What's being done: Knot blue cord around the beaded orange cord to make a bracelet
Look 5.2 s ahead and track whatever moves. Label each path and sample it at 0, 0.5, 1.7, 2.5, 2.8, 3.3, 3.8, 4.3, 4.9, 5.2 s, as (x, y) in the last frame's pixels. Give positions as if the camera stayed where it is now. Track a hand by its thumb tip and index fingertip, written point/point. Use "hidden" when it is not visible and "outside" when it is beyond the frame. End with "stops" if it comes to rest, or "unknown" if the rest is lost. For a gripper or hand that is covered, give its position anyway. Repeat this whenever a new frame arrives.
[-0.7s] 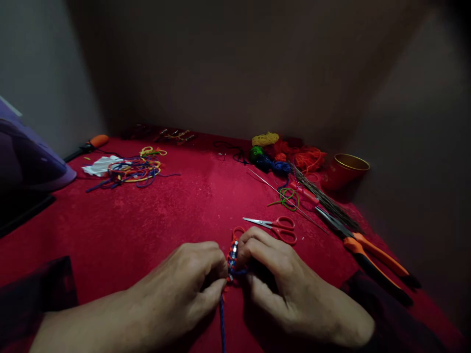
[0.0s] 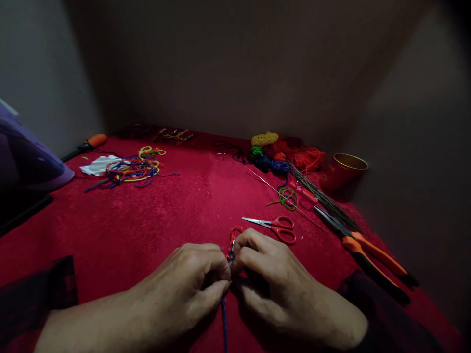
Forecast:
left hand: (220, 279)/(219, 296) (221, 278)/(221, 297) (212, 297)/(230, 303) (209, 293)/(222, 301) (201, 295)/(224, 299) (225, 286)/(229, 293) (224, 280)/(229, 289) (226, 273)/(222, 286) (226, 272)/(227, 285) (227, 270)/(227, 282)
right hand: (247, 280)/(238, 283) (246, 285)/(236, 286) (248, 287)/(236, 283) (232, 295)/(232, 290) (240, 291)/(235, 300) (245, 287)/(242, 298) (249, 285)/(242, 285) (241, 271)/(234, 281) (240, 277)/(238, 285) (244, 267)/(239, 276)

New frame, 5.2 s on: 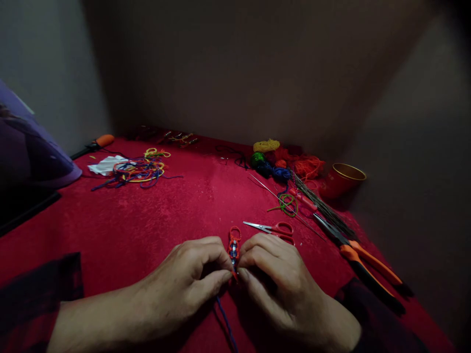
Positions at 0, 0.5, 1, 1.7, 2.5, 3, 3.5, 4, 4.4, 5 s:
left hand: (228, 272)/(228, 284) (227, 272)/(224, 287) (226, 273)/(233, 286) (226, 274)/(227, 287) (227, 276)/(227, 293) (228, 274)/(227, 287) (227, 273)/(236, 290) stops
right hand: (245, 270)/(240, 279) (235, 274)/(236, 283) (235, 272)/(236, 284) (242, 274)/(231, 275) (238, 274)/(231, 283) (243, 273)/(235, 277) (254, 279)/(250, 282) (249, 274)/(243, 276) (244, 276)/(244, 280) (240, 274)/(248, 285)

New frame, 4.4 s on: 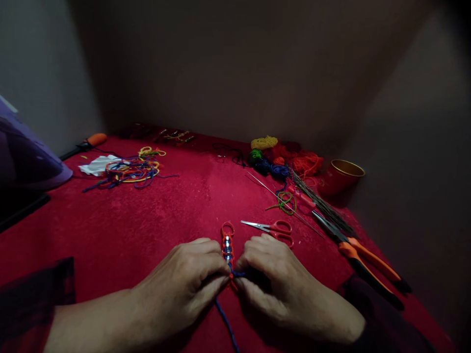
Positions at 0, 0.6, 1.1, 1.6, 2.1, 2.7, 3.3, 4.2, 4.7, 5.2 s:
left hand: (227, 273)/(233, 290) (226, 274)/(234, 289) (217, 271)/(223, 290) (217, 273)/(225, 292) (215, 273)/(222, 290) (218, 266)/(223, 286) (219, 265)/(221, 282) (218, 264)/(220, 277) (216, 262)/(214, 279) (216, 261)/(216, 275)
right hand: (242, 278)/(242, 282) (238, 275)/(246, 287) (244, 275)/(250, 285) (243, 269)/(241, 282) (244, 266)/(237, 277) (236, 271)/(231, 281) (236, 268)/(234, 281) (234, 267)/(230, 275) (239, 264)/(227, 271) (233, 266)/(228, 272)

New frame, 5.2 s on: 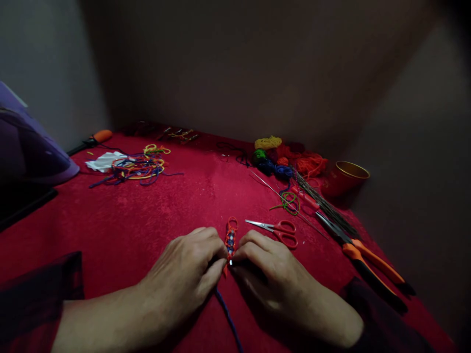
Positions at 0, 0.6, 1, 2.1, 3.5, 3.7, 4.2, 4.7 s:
left hand: (221, 258)/(220, 272) (218, 259)/(220, 270) (220, 257)/(221, 271) (221, 262)/(226, 272) (225, 258)/(231, 271) (226, 259)/(234, 268) (227, 256)/(232, 268) (225, 256)/(231, 265)

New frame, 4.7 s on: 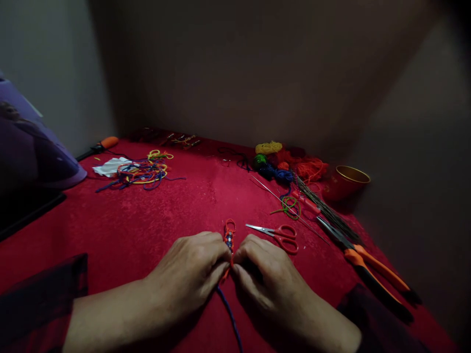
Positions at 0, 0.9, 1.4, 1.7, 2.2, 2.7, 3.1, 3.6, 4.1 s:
long thin metal rod: (288, 208) (288, 208) (305, 190) (336, 217) (341, 240) (341, 259) (339, 259) (338, 273) (336, 270)
left hand: (226, 260)/(232, 269) (222, 261)/(224, 274) stops
right hand: (239, 265)/(237, 274) (274, 217)/(268, 219) (306, 206)/(305, 205) (295, 237)/(293, 236) (251, 266)/(253, 277) (249, 267)/(251, 276) (250, 265)/(248, 275) (249, 270)/(248, 283) (249, 268)/(247, 278)

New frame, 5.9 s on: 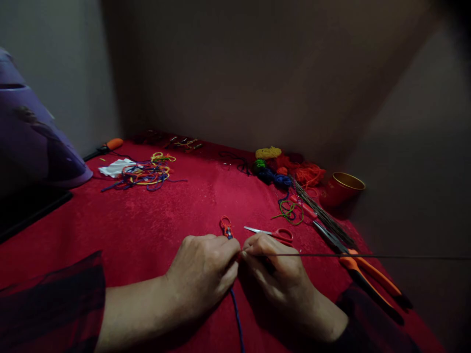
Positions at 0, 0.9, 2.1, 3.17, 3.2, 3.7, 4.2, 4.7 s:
beaded orange bracelet with knotted blue cord: (230, 236) (232, 250) stops
long thin metal rod: (342, 256) (272, 213) (270, 209) stops
left hand: (230, 258)/(230, 266) (229, 272)/(225, 273) (226, 258)/(225, 267) stops
right hand: (250, 255)/(249, 265) (270, 229)/(267, 230) (240, 257)/(238, 263) (241, 259)/(237, 265) (241, 259)/(237, 265) (236, 259)/(236, 263) (240, 260)/(237, 262) (236, 260)/(237, 265)

